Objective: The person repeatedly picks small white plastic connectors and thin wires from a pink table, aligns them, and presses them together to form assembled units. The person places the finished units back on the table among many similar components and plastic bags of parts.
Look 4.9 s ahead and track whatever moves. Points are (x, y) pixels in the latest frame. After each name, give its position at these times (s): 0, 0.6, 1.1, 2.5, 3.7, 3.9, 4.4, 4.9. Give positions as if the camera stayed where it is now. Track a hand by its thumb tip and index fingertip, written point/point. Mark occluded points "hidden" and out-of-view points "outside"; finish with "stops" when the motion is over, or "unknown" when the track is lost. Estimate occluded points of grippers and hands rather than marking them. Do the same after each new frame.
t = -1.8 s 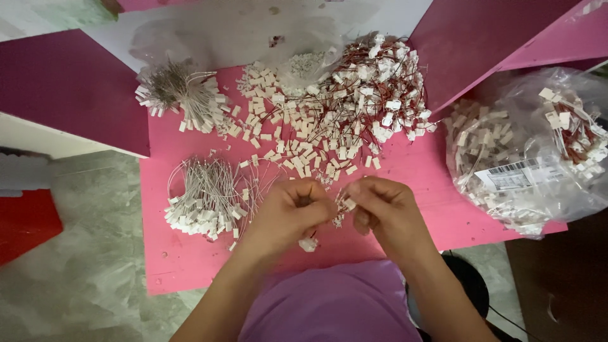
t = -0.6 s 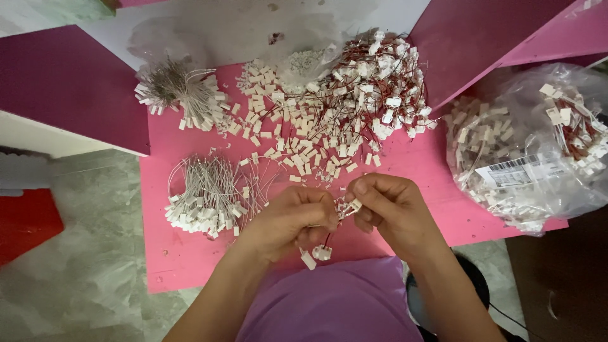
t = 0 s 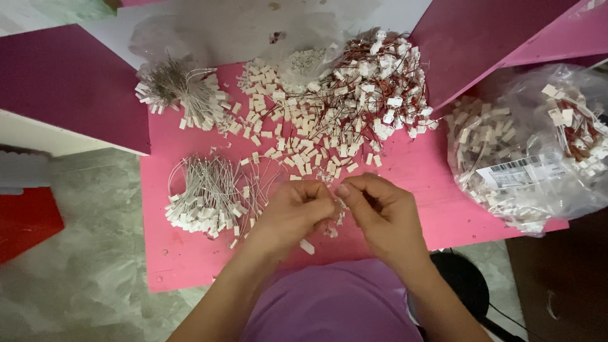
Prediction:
red and white wire assembly with connectors: (328, 219) (331, 210) (336, 198) (363, 208) (366, 201) (368, 201) (358, 208) (417, 198)
left hand: (334, 205)/(327, 214) (334, 206)/(333, 217) (332, 204)/(329, 212) (319, 183)/(318, 178) (367, 208)/(365, 194) (369, 209)/(366, 197) (362, 214)/(363, 200) (272, 192)/(267, 190)
right hand: (341, 194)/(336, 194) (343, 194)/(336, 192) (342, 193)/(338, 189) (392, 189)/(381, 200) (381, 191)/(376, 191) (380, 192)/(379, 194) (369, 197)/(367, 202) (441, 180)/(438, 183)

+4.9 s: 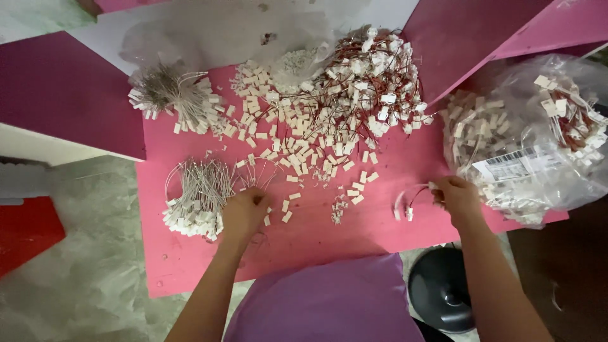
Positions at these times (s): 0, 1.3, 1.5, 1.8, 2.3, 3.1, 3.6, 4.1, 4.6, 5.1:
red wire with white plug: hidden hidden (328, 172) (326, 188) (329, 187) (318, 214) (326, 235) (327, 229) (311, 229) (309, 237)
left hand: (269, 197)/(264, 195) (340, 178)/(336, 176) (338, 185)/(334, 182) (316, 169)/(320, 164) (314, 162)/(311, 151) (316, 178)/(325, 178) (340, 207)/(349, 208) (337, 209)/(349, 216) (327, 208)/(332, 215) (328, 218)/(331, 225)
right hand: (438, 179)/(435, 182) (371, 181)/(368, 177) (356, 178)/(357, 153) (344, 200)/(333, 196) (346, 196)/(338, 188) (353, 202)/(347, 190) (354, 190)/(348, 194) (351, 194)/(345, 194) (356, 201)/(340, 175) (357, 205)/(342, 193)

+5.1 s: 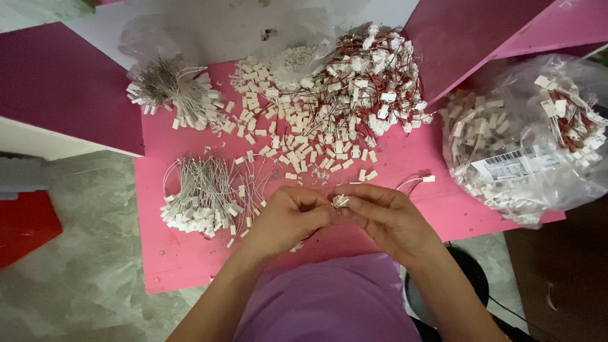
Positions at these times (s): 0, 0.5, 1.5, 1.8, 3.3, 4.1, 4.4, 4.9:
red wire with white plug: (310, 234) (308, 237) (302, 240) (315, 231) (395, 205) (347, 216) (337, 211) (338, 210)
small white connector housing: (342, 200) (350, 200) (336, 211) (340, 204) (420, 197) (364, 206) (354, 202) (358, 200)
left hand: (329, 214)/(332, 221) (329, 218)/(329, 228) (327, 214)/(329, 225) (330, 213)/(338, 222) (327, 189)/(328, 170) (302, 185)/(299, 185) (344, 193)/(348, 187) (348, 195)/(351, 184)
right hand: (358, 201)/(343, 189) (366, 200)/(357, 188) (344, 209)/(334, 204) (352, 204)/(344, 192) (430, 187)/(422, 190) (367, 196)/(359, 201) (358, 192)/(350, 199) (360, 188)/(354, 196)

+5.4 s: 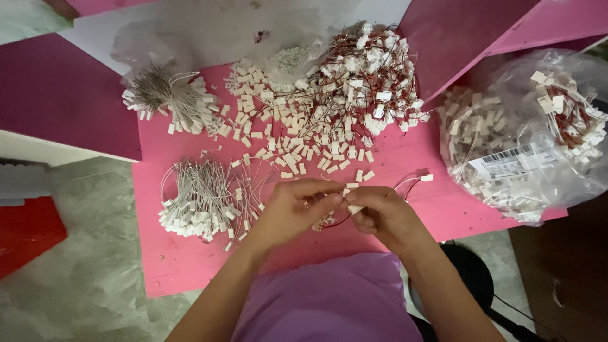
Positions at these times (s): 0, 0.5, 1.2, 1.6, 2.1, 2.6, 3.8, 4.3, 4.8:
red wire with white plug: (335, 223) (322, 197) (337, 200) (331, 210) (331, 224) (314, 239) (307, 239) (299, 226) (290, 201)
small white connector housing: (354, 209) (347, 195) (349, 196) (336, 204) (348, 205) (322, 223) (304, 230) (312, 214) (303, 193)
white wire with white plug: hidden hidden hidden hidden (250, 215) (256, 218) (286, 207) (275, 229) (259, 228)
left hand: (336, 199)/(341, 185) (334, 200)/(339, 186) (339, 203)/(345, 185) (328, 214)/(332, 202) (263, 223)/(250, 232) (261, 218)/(265, 218) (286, 207)/(297, 204) (279, 196)/(290, 202) (272, 198)/(281, 206)
right hand: (355, 196)/(348, 205) (356, 194)/(353, 191) (361, 186)/(359, 194) (340, 199)/(340, 204) (352, 189)/(346, 197) (314, 209)/(315, 210) (297, 225)/(292, 219) (308, 201)/(311, 207) (292, 181)/(292, 164)

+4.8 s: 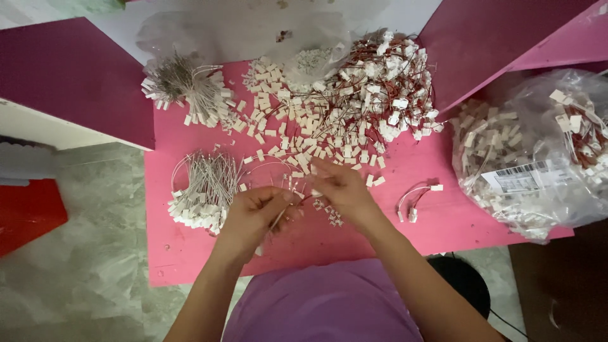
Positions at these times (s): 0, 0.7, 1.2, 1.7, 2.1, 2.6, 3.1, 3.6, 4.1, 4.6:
red wire with white plug: (305, 199) (309, 202) (311, 202) (314, 199) (315, 198) (317, 198) (323, 204) (324, 206) (323, 205) (321, 201)
small white connector housing: (317, 193) (332, 197) (333, 201) (335, 200) (335, 203) (337, 195) (338, 200) (341, 199) (339, 197) (342, 194)
white wire with white plug: (275, 223) (293, 227) (290, 236) (288, 242) (308, 212) (320, 205) (322, 207) (324, 209) hidden hidden
left hand: (289, 195)/(297, 203) (299, 199)/(311, 201) (307, 196)/(311, 208) (310, 201)/(316, 203) (314, 202)/(315, 205) (309, 212)/(309, 217) (311, 213)/(312, 216) (312, 218)/(313, 220) (314, 221)/(317, 223) (314, 213)/(309, 218)
right hand: (308, 180)/(308, 163) (322, 185)/(316, 188) (326, 188)/(333, 203) (327, 185)/(332, 201) (331, 189)/(326, 195) (344, 187)/(331, 191) (351, 197)/(342, 194) (350, 197)/(338, 194) (344, 197)/(334, 194) (337, 199)/(330, 197)

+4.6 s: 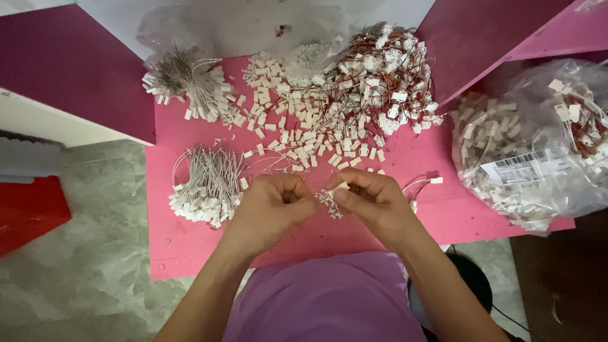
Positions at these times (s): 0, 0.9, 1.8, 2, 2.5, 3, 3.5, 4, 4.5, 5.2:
red wire with white plug: (319, 196) (324, 196) (365, 203) (361, 210) (336, 208) (336, 208) (338, 201) (340, 197) (339, 197) (399, 216)
small white connector housing: (340, 188) (340, 193) (381, 198) (379, 204) (346, 202) (345, 205) (346, 197) (347, 192) (347, 192) (419, 207)
white wire with white plug: hidden hidden (350, 216) (341, 221) (320, 242) hidden hidden hidden hidden (384, 229)
left hand: (312, 207)/(307, 212) (317, 202)/(316, 203) (310, 203)/(307, 200) (305, 206)/(308, 198) (338, 204)/(339, 192) (339, 205)/(342, 189) (340, 200)/(341, 187) (343, 200)/(342, 184) (342, 199)/(343, 182) (349, 219)/(353, 203)
right hand: (336, 193)/(328, 191) (332, 199)/(326, 190) (388, 192)/(380, 192) (383, 195)/(375, 197) (348, 202)/(342, 211) (353, 196)/(348, 196) (354, 186)/(352, 192) (359, 183)/(358, 187) (358, 183)/(356, 187) (427, 197)/(420, 201)

